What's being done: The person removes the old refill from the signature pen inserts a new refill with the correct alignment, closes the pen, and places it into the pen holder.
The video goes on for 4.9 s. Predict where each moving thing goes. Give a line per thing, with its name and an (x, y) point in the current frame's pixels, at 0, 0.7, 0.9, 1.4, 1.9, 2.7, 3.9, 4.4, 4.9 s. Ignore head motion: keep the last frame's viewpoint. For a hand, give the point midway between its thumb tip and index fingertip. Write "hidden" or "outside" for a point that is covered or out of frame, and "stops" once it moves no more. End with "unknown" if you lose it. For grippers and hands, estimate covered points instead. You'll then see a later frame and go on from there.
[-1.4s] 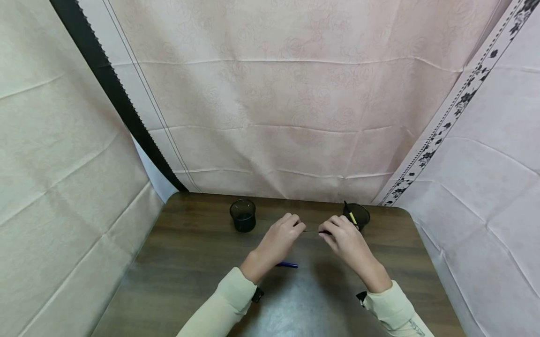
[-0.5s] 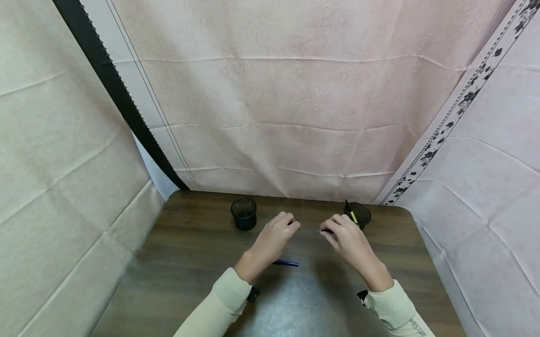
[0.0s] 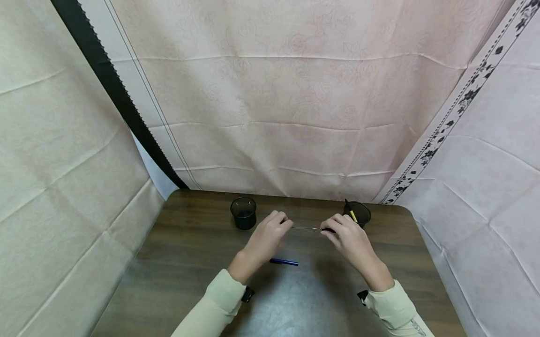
thin pen refill: (302, 228) (290, 225) (288, 225) (289, 229) (293, 234) (293, 243) (291, 245) stops
left hand: (288, 228) (279, 227) (278, 227) (279, 230) (282, 234) (286, 241) (284, 245) (284, 242) (279, 234)

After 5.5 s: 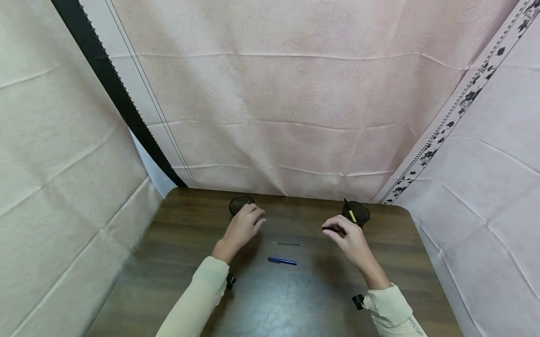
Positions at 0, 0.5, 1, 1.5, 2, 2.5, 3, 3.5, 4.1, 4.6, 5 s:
left hand: (263, 217) (248, 204) (247, 201) (247, 198) (248, 201) (244, 205) (245, 205) (244, 205) (243, 204) (244, 202) (250, 199)

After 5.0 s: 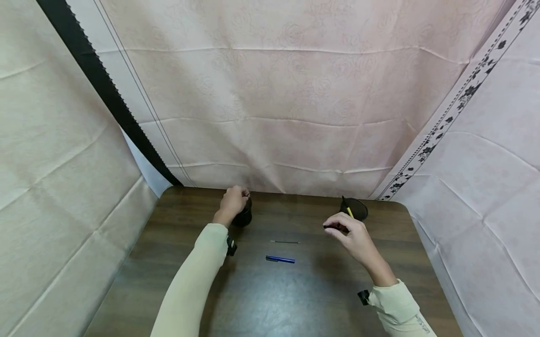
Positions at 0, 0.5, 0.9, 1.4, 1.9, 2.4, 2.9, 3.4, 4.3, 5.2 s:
black pen grip section: (336, 227) (337, 225) (338, 224) (338, 222) (336, 218) (333, 219) (330, 219) (326, 220) (323, 223) (323, 224)
thin pen refill: hidden (250, 191) (254, 193) (263, 197) (274, 206) (289, 214) (300, 217) (306, 220) stops
left hand: (246, 198) (250, 193) (255, 195) (265, 200) (276, 207) (290, 214) (296, 218) (299, 220) (304, 222) (308, 223)

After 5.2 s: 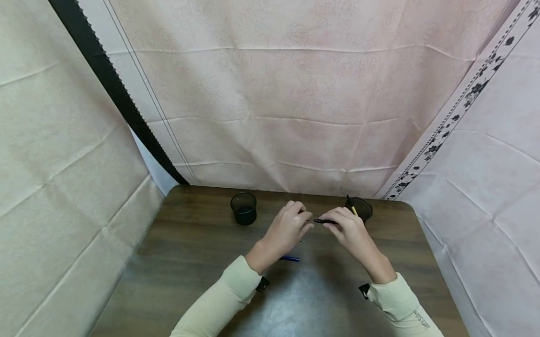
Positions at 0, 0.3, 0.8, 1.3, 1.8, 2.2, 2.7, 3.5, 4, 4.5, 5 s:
left hand: (312, 221) (305, 218) (297, 219) (295, 222) (297, 219) (299, 219) (303, 220) (297, 213) (289, 226) (288, 240) (286, 254)

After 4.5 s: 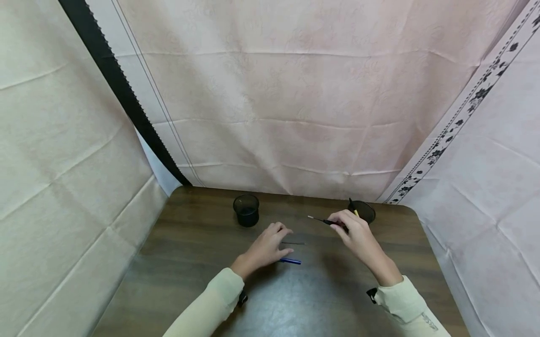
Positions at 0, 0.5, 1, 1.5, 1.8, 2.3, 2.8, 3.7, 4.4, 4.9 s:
blue pen barrel: (289, 260) (289, 260) (289, 260) (291, 261) (291, 262) (290, 255) (290, 243) (289, 222) (292, 218) (294, 218)
left hand: (291, 242) (288, 257) (287, 262) (286, 262) (286, 262) (285, 255) (283, 245) (283, 224) (285, 220) (287, 220)

